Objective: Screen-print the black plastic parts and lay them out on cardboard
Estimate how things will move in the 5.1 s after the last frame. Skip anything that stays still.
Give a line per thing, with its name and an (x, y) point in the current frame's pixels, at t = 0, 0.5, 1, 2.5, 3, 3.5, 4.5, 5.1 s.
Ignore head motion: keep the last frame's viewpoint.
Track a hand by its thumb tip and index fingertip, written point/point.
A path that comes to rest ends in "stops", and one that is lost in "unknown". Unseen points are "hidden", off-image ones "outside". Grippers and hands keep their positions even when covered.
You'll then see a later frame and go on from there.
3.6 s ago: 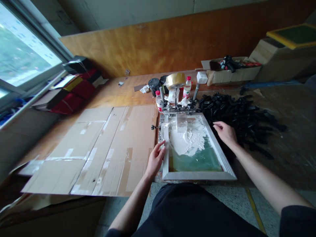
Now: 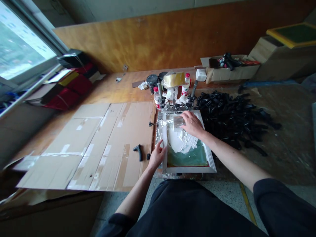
hinged printing screen with yellow-edged metal frame: (186, 140) (186, 141) (189, 141) (200, 104) (193, 133) (186, 141) (191, 140) (202, 105)
small ink-covered squeegee: (179, 122) (180, 142) (179, 118) (179, 97) (179, 97) (178, 128) (178, 98) (178, 98)
left hand: (166, 147)/(163, 141) (166, 147)/(163, 141) (162, 140)/(162, 136) (145, 124)/(149, 127) (153, 131)/(162, 131) (164, 147)/(163, 143) (159, 137)/(162, 134) (176, 142)/(181, 147)
right hand: (183, 125)/(182, 116) (186, 144)/(182, 145) (185, 117)/(183, 108) (190, 143)/(181, 139) unknown

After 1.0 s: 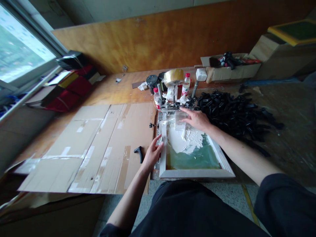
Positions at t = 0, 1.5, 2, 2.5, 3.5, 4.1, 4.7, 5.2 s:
hinged printing screen with yellow-edged metal frame: (190, 143) (201, 104) (194, 135) (187, 142) (192, 142) (204, 107) stops
small ink-covered squeegee: (180, 120) (179, 98) (179, 98) (179, 130) (179, 99) stops
left hand: (163, 143)/(162, 137) (145, 126)/(150, 129) (153, 134)/(163, 134) (165, 149)/(163, 144) (160, 139)/(162, 136) (177, 144)/(182, 149) unknown
right hand: (186, 118)/(184, 109) (191, 144)/(182, 140) unknown

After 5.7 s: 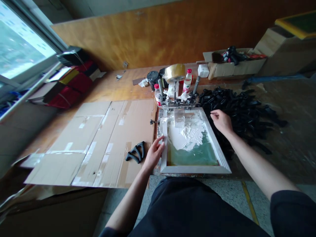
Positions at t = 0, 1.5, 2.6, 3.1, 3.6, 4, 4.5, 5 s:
hinged printing screen with yellow-edged metal frame: (190, 140) (205, 111) (211, 101) (211, 100) (190, 141) (188, 139) (188, 140) (196, 130)
small ink-covered squeegee: (179, 118) (179, 118) (179, 118) (179, 118) (179, 118) (180, 135) (182, 146) (178, 93)
black plastic handle: hidden (182, 139) (128, 160) stops
left hand: (164, 142)/(164, 137) (151, 112)/(160, 111) (135, 157)/(136, 164) (150, 109)/(159, 113) (163, 140)/(164, 136) (167, 145)/(165, 140) (167, 145)/(165, 141) (154, 126)/(162, 126)
right hand: (208, 115)/(206, 112) (210, 109)/(210, 110) (211, 126)/(209, 126) (182, 142)/(177, 139) unknown

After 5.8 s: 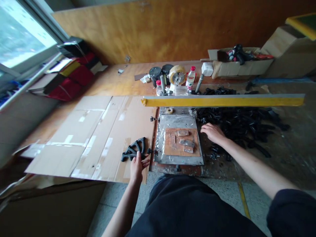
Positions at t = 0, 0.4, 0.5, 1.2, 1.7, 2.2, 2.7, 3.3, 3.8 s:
hinged printing screen with yellow-edged metal frame: (212, 101) (212, 101) (212, 101) (203, 119) (212, 107) (189, 139) (188, 139) (190, 141) (208, 102)
small ink-covered squeegee: (181, 92) (181, 92) (181, 92) (181, 92) (181, 92) (181, 119) (187, 140) (181, 116) (181, 116)
black plastic handle: (138, 156) (124, 162) stops
black plastic handle: hidden (202, 131) (191, 135) (183, 139) (183, 139) hidden hidden hidden (181, 137)
left hand: (141, 153)/(145, 156) (131, 156)/(133, 166) (133, 153)/(134, 162) (152, 123)/(162, 126) (143, 107)/(161, 106) (165, 144)/(161, 135) (166, 144)/(163, 138) (160, 137)/(164, 134) (156, 115)/(165, 115)
right hand: (205, 134)/(200, 136) (206, 133)/(200, 129) (196, 136)/(189, 131) (199, 133)/(196, 132) (220, 100)/(220, 99) (181, 122)/(180, 116) (188, 141)/(185, 143) (187, 110)/(186, 101) (188, 137)/(190, 137)

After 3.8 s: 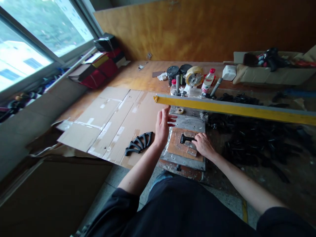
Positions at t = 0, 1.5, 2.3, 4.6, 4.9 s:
black plastic handle: (145, 140) (142, 132) (143, 131) (142, 92) (142, 92)
black plastic handle: (141, 142) (137, 133) (137, 133) (139, 91) (139, 92)
black plastic handle: (136, 146) (132, 133) (131, 132) (136, 91) (136, 92)
black plastic handle: (131, 151) (124, 132) (124, 133) (132, 91) (132, 92)
black plastic handle: (187, 139) (120, 136) (119, 137) (128, 92) (129, 93)
left hand: (166, 112)/(174, 114) (130, 139)/(130, 139) (135, 140)/(134, 134) (137, 97)/(135, 93) (135, 106)/(132, 103)
right hand: (194, 140)/(196, 141) (139, 140)/(141, 136) (138, 139)/(141, 136) unknown

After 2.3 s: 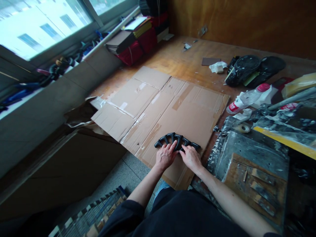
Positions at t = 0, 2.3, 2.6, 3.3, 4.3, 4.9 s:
hinged printing screen with yellow-edged metal frame: (289, 132) (289, 132) (289, 132) (289, 132) (272, 193) (256, 180)
small ink-covered squeegee: outside outside outside outside outside (296, 224)
black plastic handle: (186, 142) (189, 84) stops
black plastic handle: (179, 142) (185, 82) stops
black plastic handle: (173, 139) (181, 81) stops
black plastic handle: (166, 140) (176, 80) stops
black plastic handle: (159, 142) (171, 81) stops
left hand: (178, 152)/(176, 142) (182, 91)/(180, 84) (175, 101)/(171, 96) (182, 147)/(174, 139) (258, 192)/(247, 173) (239, 180)/(232, 164)

